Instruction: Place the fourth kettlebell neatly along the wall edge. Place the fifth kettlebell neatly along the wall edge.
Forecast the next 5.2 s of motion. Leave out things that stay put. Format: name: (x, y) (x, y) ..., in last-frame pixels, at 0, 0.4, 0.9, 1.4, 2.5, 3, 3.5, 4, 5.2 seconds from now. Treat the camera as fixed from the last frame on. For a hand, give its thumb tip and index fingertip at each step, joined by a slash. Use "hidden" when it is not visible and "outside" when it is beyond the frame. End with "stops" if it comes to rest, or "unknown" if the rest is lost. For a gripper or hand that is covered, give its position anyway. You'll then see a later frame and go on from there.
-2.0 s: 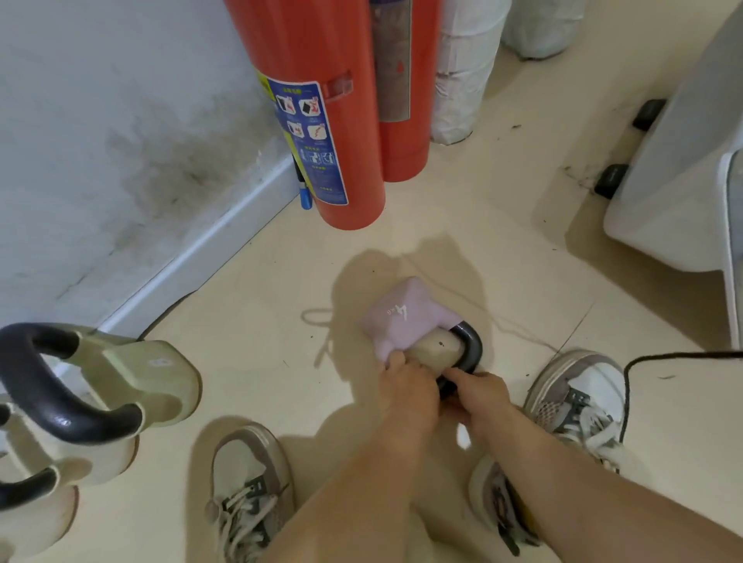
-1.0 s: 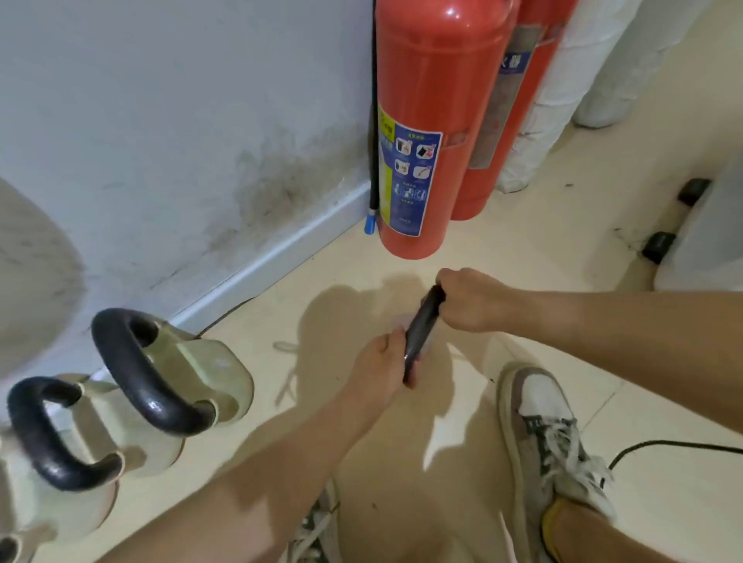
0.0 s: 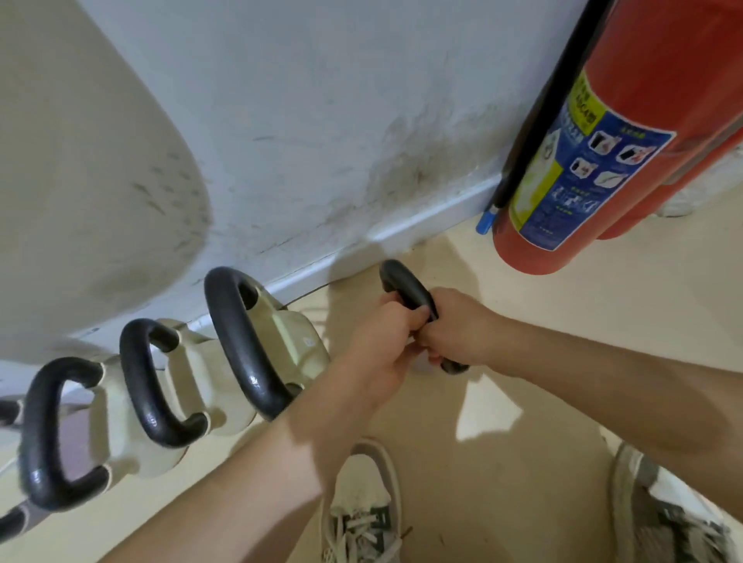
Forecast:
small purple kettlebell marked 4: (420, 319) (365, 305) (360, 304) (347, 294) (349, 299) (363, 317) stops
left hand: (424, 318)/(431, 303) (367, 275)/(355, 271) (354, 269)/(353, 274) (342, 265)/(345, 269) (345, 257)/(340, 270) (368, 278)/(345, 268) (560, 414)/(562, 416) outside outside
right hand: (418, 330)/(404, 329) (363, 312)/(370, 317) (349, 313)/(367, 315) (342, 309)/(347, 303) (351, 317)/(357, 302) (388, 342)/(382, 308) (544, 474)/(527, 434) outside outside

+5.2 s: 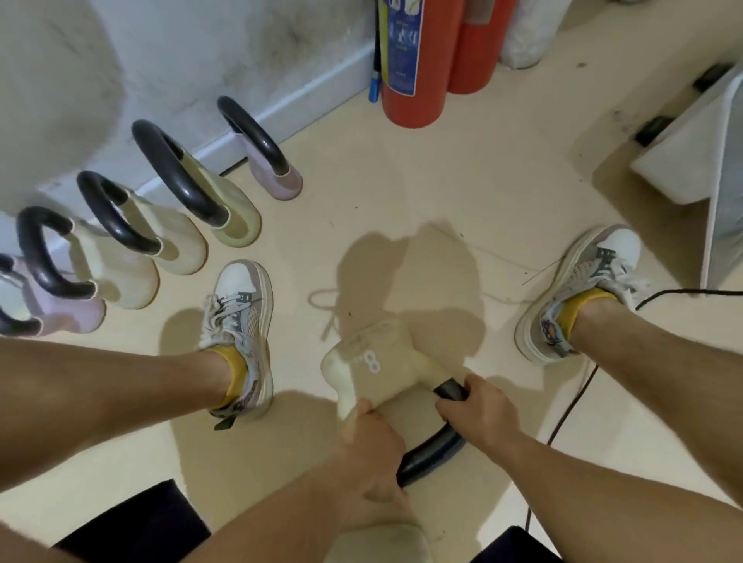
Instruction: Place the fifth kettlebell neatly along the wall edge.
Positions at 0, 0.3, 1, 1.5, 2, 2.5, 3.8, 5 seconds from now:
beige kettlebell marked 8: (392, 389) (359, 358) (333, 341) (344, 363) (331, 335) (333, 298) (308, 83) (305, 67)
left hand: (403, 494)/(370, 466) (362, 423)/(354, 405) (359, 325)/(354, 305) (348, 306)/(360, 303) (347, 334)/(335, 341) (354, 327)/(355, 328) (291, 115)/(284, 109) (315, 55)/(310, 55)
right hand: (443, 405)/(455, 404) (413, 342)/(430, 351) (324, 290)/(332, 306) (331, 341)/(324, 350) (361, 295)/(354, 292) (327, 252)/(331, 273) (315, 126)/(323, 120) (325, 123)/(329, 113)

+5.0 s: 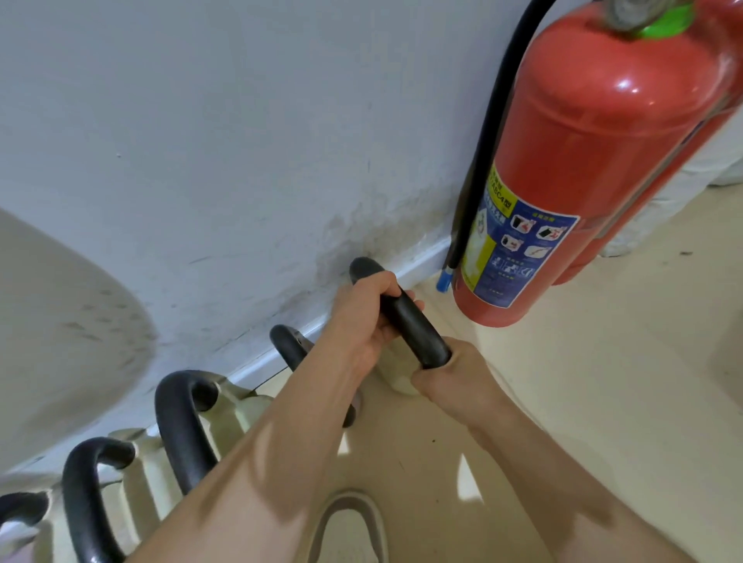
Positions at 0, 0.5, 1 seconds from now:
left hand: (404, 292)/(390, 278) (401, 275)/(396, 284) (402, 275)/(360, 267)
right hand: (417, 381)/(422, 366) (431, 375)/(428, 367) (423, 380)/(427, 374)

